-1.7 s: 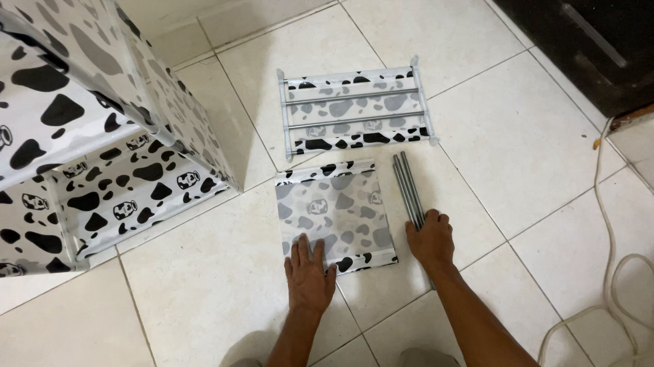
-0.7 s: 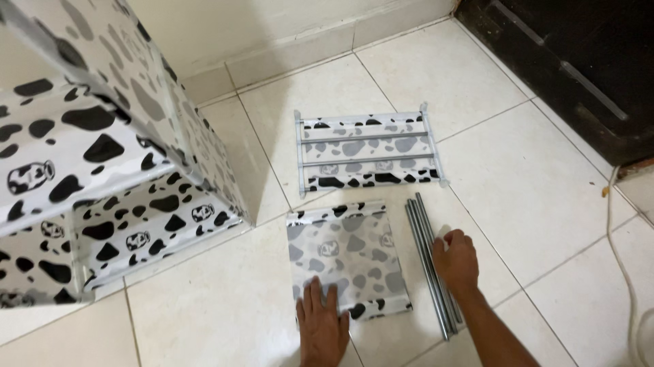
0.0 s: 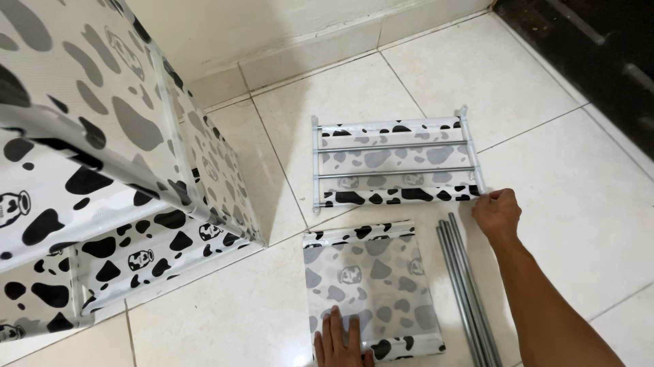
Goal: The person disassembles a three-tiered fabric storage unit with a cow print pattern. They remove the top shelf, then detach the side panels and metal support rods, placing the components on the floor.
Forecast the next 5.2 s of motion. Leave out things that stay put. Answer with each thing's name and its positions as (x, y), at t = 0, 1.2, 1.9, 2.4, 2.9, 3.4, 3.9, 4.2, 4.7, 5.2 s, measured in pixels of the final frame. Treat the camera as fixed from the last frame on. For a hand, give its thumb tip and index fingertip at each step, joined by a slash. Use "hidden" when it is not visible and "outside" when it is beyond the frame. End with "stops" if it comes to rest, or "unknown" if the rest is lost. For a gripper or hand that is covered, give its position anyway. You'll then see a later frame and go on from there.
cow print fabric shelf panel: (394, 161) (345, 294) (323, 304) (330, 321) (337, 342) outside outside outside outside outside
white plastic connector bar: (472, 153) (486, 347) (461, 331) outside outside (452, 357) (470, 330) (474, 333) outside outside
white plastic connector bar: (315, 165) (215, 282) (193, 304) (201, 298) (218, 336) outside outside outside outside outside
pair of long metal rods: (394, 160) (345, 291) (323, 303) (330, 320) (338, 340) outside outside outside outside outside
left hand: (369, 353)/(352, 317) outside outside outside outside (393, 285)/(380, 288) (402, 253)/(389, 264) (404, 258)/(389, 261) (405, 300)/(389, 298) (401, 324)/(383, 318)
right hand: (485, 197)/(489, 201) outside outside (473, 302)/(458, 298) (448, 273)/(443, 285) (419, 269)/(411, 273) (415, 232)/(416, 243) (421, 226)/(418, 236) (417, 264)/(418, 269) (410, 290)/(429, 300)

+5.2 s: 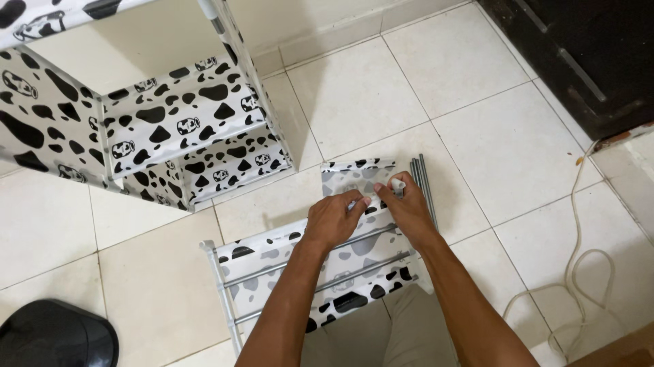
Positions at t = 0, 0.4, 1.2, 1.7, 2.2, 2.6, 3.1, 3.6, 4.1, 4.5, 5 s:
cow print fabric shelf panel: (322, 270) (318, 269) (315, 270) (312, 265) (301, 248) (295, 257) (288, 255) (283, 246) (273, 233) (274, 206) (274, 206)
white plastic connector bar: (412, 245) (412, 243) (408, 245) (405, 245) (400, 248) (402, 248) (402, 247) (396, 254) (402, 241) (398, 239) (390, 233)
white plastic connector bar: (224, 298) (223, 299) (222, 300) (228, 287) (220, 249) (205, 270) (199, 270) (204, 264) (202, 242) (218, 207) (218, 207)
pair of long metal rods: (327, 265) (325, 264) (323, 266) (322, 260) (309, 244) (302, 254) (297, 261) (296, 265) (304, 256) (306, 260) (293, 267)
left hand: (368, 199)/(362, 202) (368, 200)/(363, 205) (356, 195)/(351, 196) (359, 198)/(351, 196) (386, 235)/(376, 221) (392, 234)/(387, 229) (393, 232)/(384, 229) (388, 236)/(378, 234) (402, 259)/(389, 256) (391, 260)/(389, 256) (387, 254)/(378, 249)
right hand: (376, 185)/(387, 192) (372, 186)/(389, 191) (379, 185)/(382, 184) (378, 186)/(386, 183) (387, 182)/(385, 197) (385, 181)/(383, 193) (383, 179)/(379, 197) (379, 188)/(380, 203) (385, 173)/(388, 192) (383, 174)/(378, 186) (377, 197)/(368, 204)

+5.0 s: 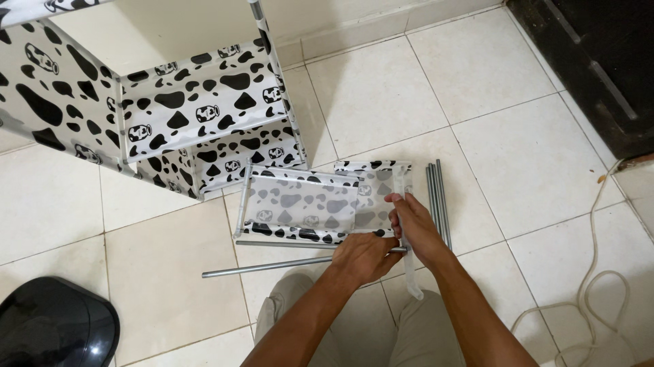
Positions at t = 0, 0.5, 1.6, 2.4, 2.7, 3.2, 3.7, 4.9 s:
white plastic connector bar: (406, 234) (396, 268) (402, 272) (482, 236) (477, 236) (482, 236) (480, 238) (491, 232)
pair of long metal rods: (307, 261) (334, 237) (370, 207) (471, 211) (463, 210) (467, 209) stops
left hand: (402, 255)/(392, 250) (355, 154)/(352, 179) (369, 186)/(376, 188) (335, 254)/(323, 259) (333, 258)/(317, 265) (329, 254)/(317, 263) (328, 253)/(318, 266) (316, 254)/(320, 268)
right hand: (396, 198)/(385, 204) (376, 242)/(368, 238) (372, 245)/(371, 257) (473, 240)/(474, 249) (469, 240)/(471, 245) (475, 235)/(477, 242) (473, 241)/(475, 248) (483, 232)/(487, 235)

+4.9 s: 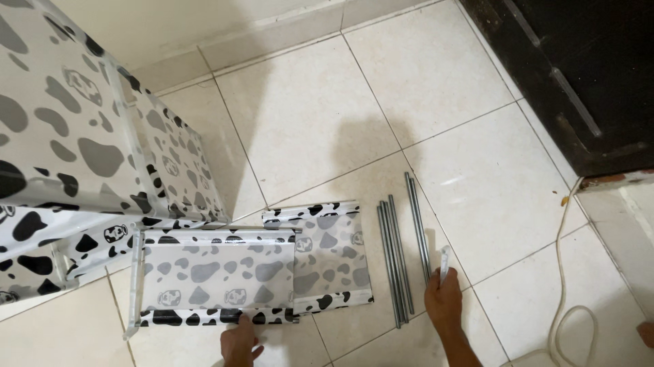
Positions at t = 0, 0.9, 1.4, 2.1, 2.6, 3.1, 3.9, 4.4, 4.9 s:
cow print fabric shelf panel: (218, 278) (221, 291) (222, 295) (256, 327) outside (193, 337) (233, 299) outside outside
white plastic connector bar: (445, 270) (431, 275) stops
white plastic connector bar: (135, 282) (132, 297) (127, 307) (154, 318) (101, 319) (206, 258) (254, 226) (231, 298) outside
pair of long metal rods: (420, 240) (407, 244) stops
left hand: (245, 314)/(253, 328) (240, 335)/(245, 336) (240, 339)/(249, 341) (152, 343)/(154, 331) outside (208, 342)/(201, 334) (192, 284)/(195, 283) outside/(186, 348) outside
right hand: (435, 273)/(440, 273) (407, 270)/(417, 258) (302, 332)/(298, 337) (358, 364)/outside outside/(273, 349) (287, 312)/(298, 278) (303, 307)/(308, 292) (231, 310)/(238, 261) outside/(221, 341)

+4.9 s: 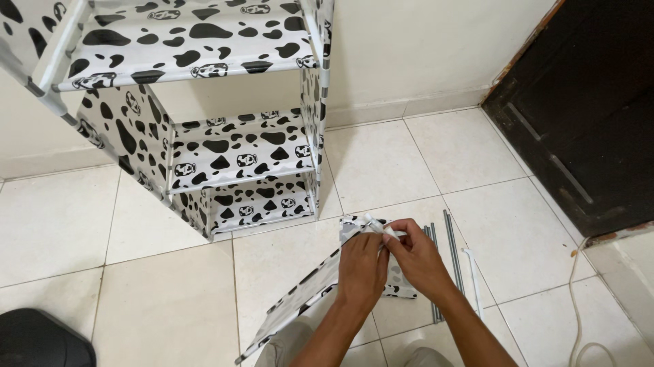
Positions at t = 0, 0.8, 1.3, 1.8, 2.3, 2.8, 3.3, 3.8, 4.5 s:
cow print fabric shelf panel: (312, 291) (318, 300) (307, 273) (309, 267) (311, 271) (310, 276) (322, 286) (378, 256) (377, 258)
white plastic connector bar: (380, 226) (388, 228) (390, 220) (390, 223) (391, 223) (397, 225) (390, 221) (427, 238) (432, 271)
left hand: (387, 250)/(383, 239) (384, 242)/(382, 240) (386, 236)/(386, 232) (384, 237)/(386, 231) (382, 238)/(382, 233) (381, 239)/(377, 238) (384, 231)/(381, 225) (416, 281)/(410, 269) (424, 316)/(420, 298)
right hand: (387, 236)/(386, 231) (384, 231)/(386, 229) (385, 223)/(387, 231) (383, 227)/(391, 232) (379, 227)/(393, 232) (374, 228)/(396, 233) (393, 238)/(394, 220) (427, 234)/(420, 222) (423, 256)/(420, 239)

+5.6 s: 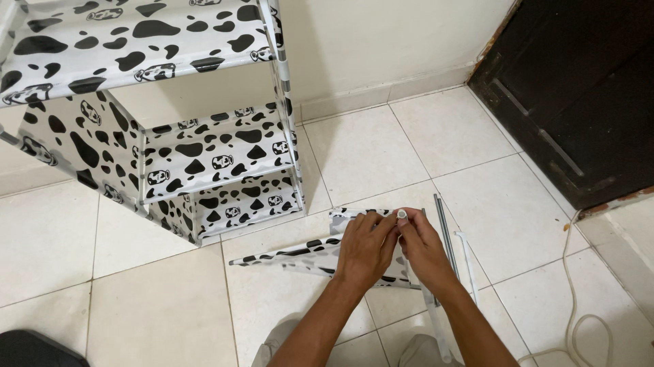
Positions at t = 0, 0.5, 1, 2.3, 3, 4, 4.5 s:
cow print fabric shelf panel: (317, 255) (313, 248) (327, 254) (368, 216) (380, 216) (384, 215) (380, 220)
white plastic connector bar: (424, 285) (417, 280) (427, 261) (465, 263) (463, 251) stops
left hand: (395, 229)/(398, 214) (388, 229)/(391, 219) (402, 230)/(405, 224) (413, 206)/(410, 203) (420, 209)/(417, 206) (423, 212)/(420, 208) (421, 217)/(418, 213)
right hand: (402, 218)/(392, 218) (391, 220)/(387, 219) (406, 221)/(402, 218) (465, 276)/(472, 273) (465, 248)/(474, 247) (465, 258)/(469, 258) (467, 259)/(466, 260)

